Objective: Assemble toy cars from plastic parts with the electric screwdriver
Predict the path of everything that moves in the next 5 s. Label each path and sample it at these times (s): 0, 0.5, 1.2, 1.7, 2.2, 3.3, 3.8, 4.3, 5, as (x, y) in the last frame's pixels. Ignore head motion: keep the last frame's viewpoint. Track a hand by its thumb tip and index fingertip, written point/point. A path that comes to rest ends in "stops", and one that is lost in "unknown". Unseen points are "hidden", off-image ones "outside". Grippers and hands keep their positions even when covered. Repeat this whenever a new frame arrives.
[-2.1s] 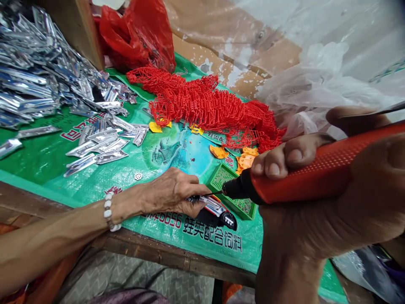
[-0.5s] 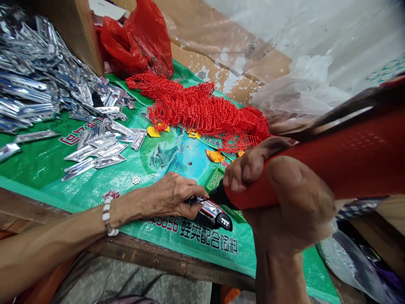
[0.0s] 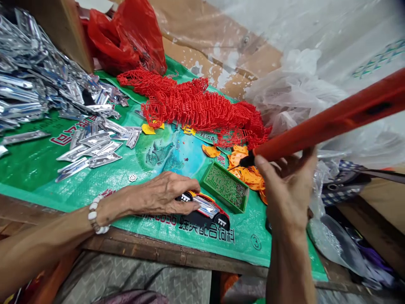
red electric screwdriver: (329, 122) (360, 109) (360, 109) (360, 109) hidden (373, 99) outside (329, 130) (322, 132)
assembled orange and red toy car body: (198, 203) (198, 212) (198, 220) (189, 193) (185, 178) (186, 184) stops
black plastic car base: (204, 218) (198, 228) (199, 239) (202, 203) (189, 192) (192, 196) stops
left hand: (199, 205)/(198, 198) (192, 214)/(203, 201) (188, 229)/(205, 209) (189, 210)/(197, 182) (199, 181)/(191, 162) (196, 180)/(194, 163) unknown
right hand: (255, 155)/(291, 135) (216, 230)/(215, 215) (211, 240)/(214, 221) (247, 191)/(254, 182) unknown

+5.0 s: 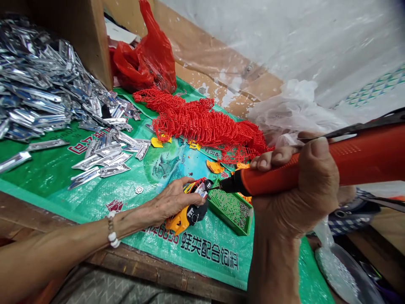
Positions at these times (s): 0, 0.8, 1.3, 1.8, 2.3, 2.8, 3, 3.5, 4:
red electric screwdriver: (323, 166) (315, 171) (312, 172) (310, 176) (329, 177) (327, 176) (332, 180) (351, 153) (362, 131)
assembled orange and red toy car body: (190, 199) (190, 198) (190, 198) (190, 198) (190, 200) (189, 200) (190, 201) (193, 199) (196, 190)
left hand: (202, 198)/(198, 181) (203, 200)/(197, 181) (202, 200)/(197, 182) (203, 199)/(202, 200) (206, 203)/(207, 200) (206, 203)/(206, 199) (206, 203)/(207, 200) (212, 204)/(212, 183) (210, 195)/(208, 168)
right hand: (307, 137)/(304, 139) (303, 145)/(304, 143) (303, 145)/(300, 147) (273, 155)/(272, 178) (285, 147)/(278, 170) (298, 151)/(293, 172) (292, 158)/(298, 174) (315, 141)/(325, 144) (225, 202)/(247, 187)

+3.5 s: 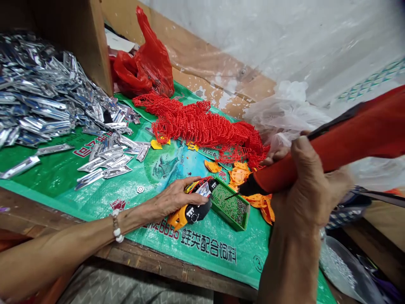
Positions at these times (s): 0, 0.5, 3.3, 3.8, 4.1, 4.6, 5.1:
red electric screwdriver: (329, 148) (310, 139) stops
assembled orange and red toy car body: (192, 196) (194, 187) (44, 282) outside outside hidden hidden
black plastic car base: (198, 211) (196, 203) hidden hidden (186, 222) (186, 214) (166, 198)
left hand: (209, 199)/(209, 181) (206, 191)/(205, 167) (75, 229)/(77, 281) unknown
right hand: (293, 138)/(304, 141) (221, 197)/(242, 183) unknown

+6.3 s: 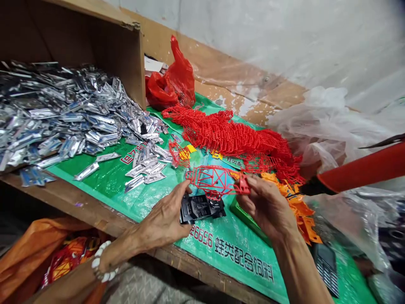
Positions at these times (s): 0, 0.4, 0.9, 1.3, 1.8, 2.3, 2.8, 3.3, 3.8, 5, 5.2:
black plastic car base: (201, 208) (207, 215) (217, 217) (216, 218) (216, 220) (218, 228) (215, 226) (215, 223) (216, 225) (215, 226) (219, 224)
red plastic roll cage frame: (216, 181) (211, 214) (219, 217) (214, 216) (215, 219) (215, 226) (212, 224) (211, 221) (213, 223) (213, 224) (216, 222)
orange plastic car hood: (239, 176) (239, 176) (239, 176) (239, 176) (239, 176) (239, 176) (239, 176) (239, 176) (239, 176) (235, 175) (232, 172)
left hand: (184, 223)/(194, 182) (187, 226)/(201, 186) (214, 241)/(224, 199) (206, 226)/(215, 205) (201, 224)/(217, 206) (204, 229)/(219, 215) (201, 235)/(211, 210) (207, 234)/(215, 206) (202, 231)/(220, 208) (202, 236)/(214, 210) (208, 235)/(216, 208)
right hand: (244, 177)/(244, 188) (237, 209)/(235, 217) (233, 207)/(225, 214) (240, 215)/(233, 210) (234, 226)/(223, 210) (238, 229)/(226, 218) (236, 230)/(224, 218) (235, 233)/(222, 211) (233, 234)/(220, 211) (235, 180)/(233, 175) (224, 170)/(227, 166)

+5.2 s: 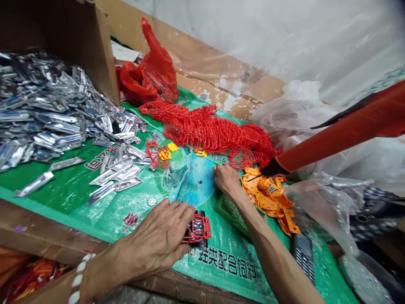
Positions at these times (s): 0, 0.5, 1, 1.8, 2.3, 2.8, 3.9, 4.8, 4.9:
black plastic car base: (197, 230) (196, 231) (198, 229) (182, 236) (184, 236) hidden (185, 234) stops
red plastic roll cage frame: (194, 228) (195, 229) (196, 227) (183, 231) (185, 230) (182, 229) (186, 231) (189, 235) (188, 234)
orange plastic car hood: (216, 169) (197, 192) (196, 196) (201, 195) (173, 230) (170, 226) (164, 229) (164, 233) (162, 234)
left hand: (186, 242)/(194, 212) (190, 241)/(197, 216) (190, 243)/(197, 215) (177, 250)/(185, 188) (175, 245)/(169, 180) (171, 240)/(167, 180) (172, 233)/(182, 196) (177, 228)/(162, 215) (176, 230)/(162, 215)
right hand: (207, 168)/(210, 163) (201, 195)/(201, 179) (203, 203)/(191, 204) (200, 201)/(196, 194) (165, 244)/(159, 223) (158, 234)/(156, 215) (175, 250)/(178, 220) stops

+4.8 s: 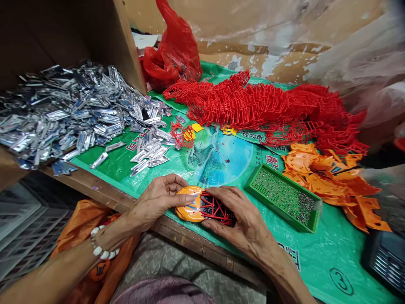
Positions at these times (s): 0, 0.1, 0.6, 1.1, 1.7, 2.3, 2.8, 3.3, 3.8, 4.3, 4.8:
black plastic car base: (211, 209) (211, 209) (211, 211) (214, 213) (228, 214) (231, 217) (228, 215) hidden hidden hidden hidden
red plastic roll cage frame: (213, 208) (213, 208) (212, 209) (211, 210) (224, 215) (229, 214) (225, 211) (218, 215) (216, 213) (212, 218) (208, 217)
orange plastic car hood: (189, 203) (188, 204) (187, 205) (195, 219) hidden hidden hidden hidden hidden hidden hidden
yellow plastic car roof: (197, 127) (197, 127) (197, 127) (197, 127) (197, 127) (196, 130) (230, 169) (228, 208) (228, 213) (219, 211) (218, 208)
left hand: (199, 199)/(187, 189) (199, 201)/(187, 189) (196, 204)/(190, 186) (194, 206)/(214, 204) (222, 233)/(220, 204) (223, 234)/(224, 198) (219, 231)/(221, 200) (215, 227)/(225, 191) (213, 225)/(225, 183) (214, 224)/(225, 181) (209, 223)/(229, 193)
right hand: (201, 220)/(202, 193) (202, 220)/(203, 194) (200, 222)/(202, 196) (201, 225)/(222, 173) (231, 214)/(236, 171) (188, 135)/(190, 129) (233, 158)/(239, 170) (229, 198)/(227, 207) (231, 227)/(223, 208) (216, 220)/(213, 207) (219, 218)/(217, 211)

